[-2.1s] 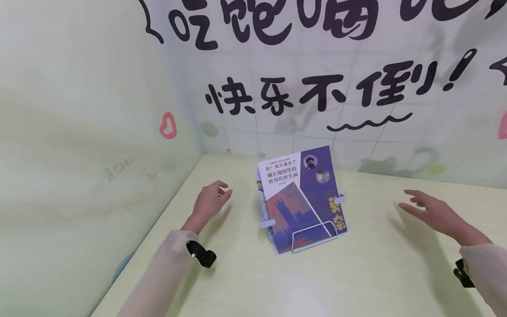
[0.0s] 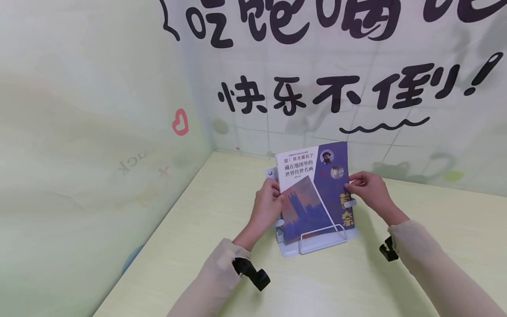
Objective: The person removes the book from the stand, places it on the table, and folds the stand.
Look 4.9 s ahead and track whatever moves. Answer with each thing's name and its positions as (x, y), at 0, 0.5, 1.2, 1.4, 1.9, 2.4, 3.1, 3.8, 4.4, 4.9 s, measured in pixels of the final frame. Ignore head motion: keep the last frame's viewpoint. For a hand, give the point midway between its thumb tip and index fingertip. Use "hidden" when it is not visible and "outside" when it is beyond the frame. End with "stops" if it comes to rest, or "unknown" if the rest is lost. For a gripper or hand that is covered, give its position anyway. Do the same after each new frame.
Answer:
purple and white art book: (315, 192) (318, 186) (327, 176) (330, 166) (353, 150) (407, 176) (429, 225) (432, 254) (429, 260) (422, 261)
left hand: (276, 192) (277, 186) (284, 175) (285, 164) (295, 149) (340, 168) (370, 212) (374, 238) (374, 242) (372, 242)
right hand: (340, 183) (342, 177) (353, 171) (358, 165) (389, 154) (453, 181) (469, 220) (465, 249) (458, 252) (465, 252)

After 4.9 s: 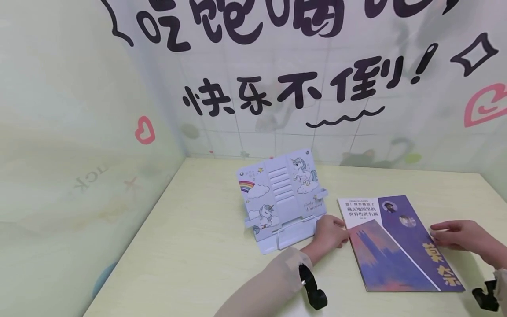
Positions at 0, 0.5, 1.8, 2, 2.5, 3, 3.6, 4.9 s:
left hand: (342, 230) (343, 230) (242, 208) (236, 206) (243, 203) (244, 204) (248, 207) (255, 216)
right hand: (423, 229) (399, 210) (309, 179) (307, 179) (308, 179) (307, 177) (303, 174) (298, 171)

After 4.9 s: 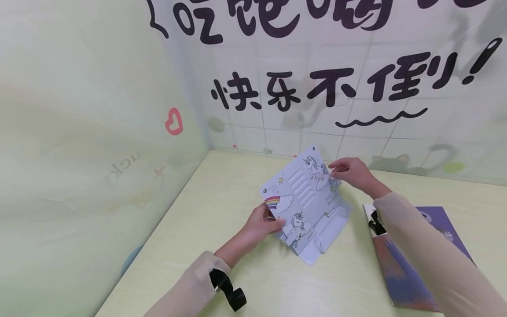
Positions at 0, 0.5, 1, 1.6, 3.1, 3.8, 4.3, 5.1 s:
left hand: (277, 214) (278, 213) (278, 214) (278, 213) (288, 221) (301, 226) (302, 229) (279, 177)
right hand: (324, 172) (330, 191) (325, 218) (319, 222) (322, 216) (325, 211) (328, 214) (299, 230)

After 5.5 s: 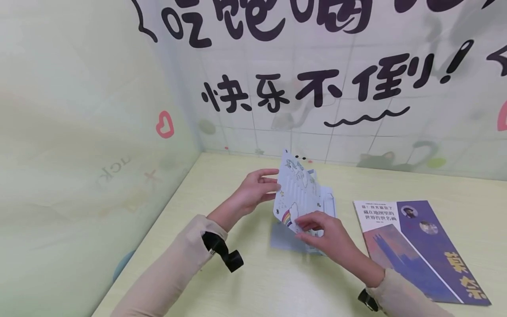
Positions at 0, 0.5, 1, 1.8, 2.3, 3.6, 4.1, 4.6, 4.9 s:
pale blue unicorn folding book stand: (300, 204) (308, 205) (318, 207) (325, 208) stops
left hand: (273, 179) (290, 173) (311, 171) (318, 172) (279, 201) (297, 219) (298, 221) (307, 206) (321, 179)
right hand: (289, 229) (300, 226) (311, 224) (324, 225) stops

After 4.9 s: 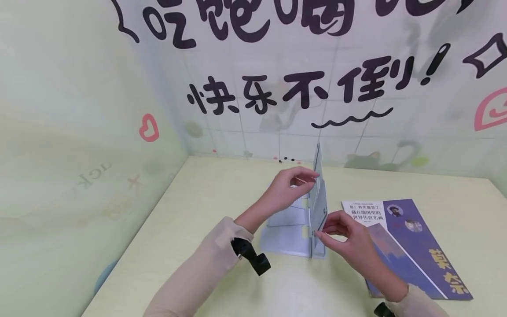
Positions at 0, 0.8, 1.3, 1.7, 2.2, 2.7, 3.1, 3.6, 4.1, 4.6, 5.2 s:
pale blue unicorn folding book stand: (311, 210) (298, 206) (286, 206) (280, 207) (281, 213) (281, 216) stops
left hand: (308, 180) (285, 174) (255, 184) (243, 197) (238, 208) (237, 213) stops
right hand: (313, 228) (291, 226) (272, 231) (262, 236) (257, 241) (256, 244) (256, 242) (284, 224) (314, 230) (313, 232) (310, 232)

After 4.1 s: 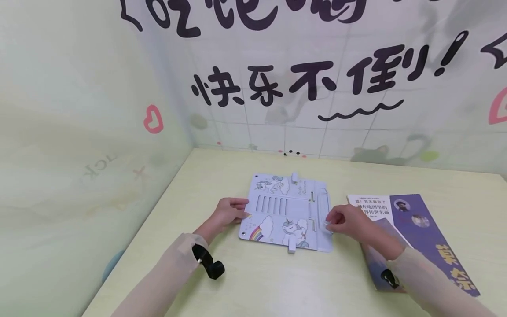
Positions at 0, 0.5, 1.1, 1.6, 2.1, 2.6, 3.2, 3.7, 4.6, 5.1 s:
left hand: (242, 208) (242, 208) (242, 208) (242, 208) (242, 208) (242, 207) (254, 185) (280, 173) (285, 178) (287, 177)
right hand: (320, 225) (319, 227) (315, 227) (312, 228) (311, 229) (310, 229) (303, 247) (290, 260) (280, 254) (286, 250)

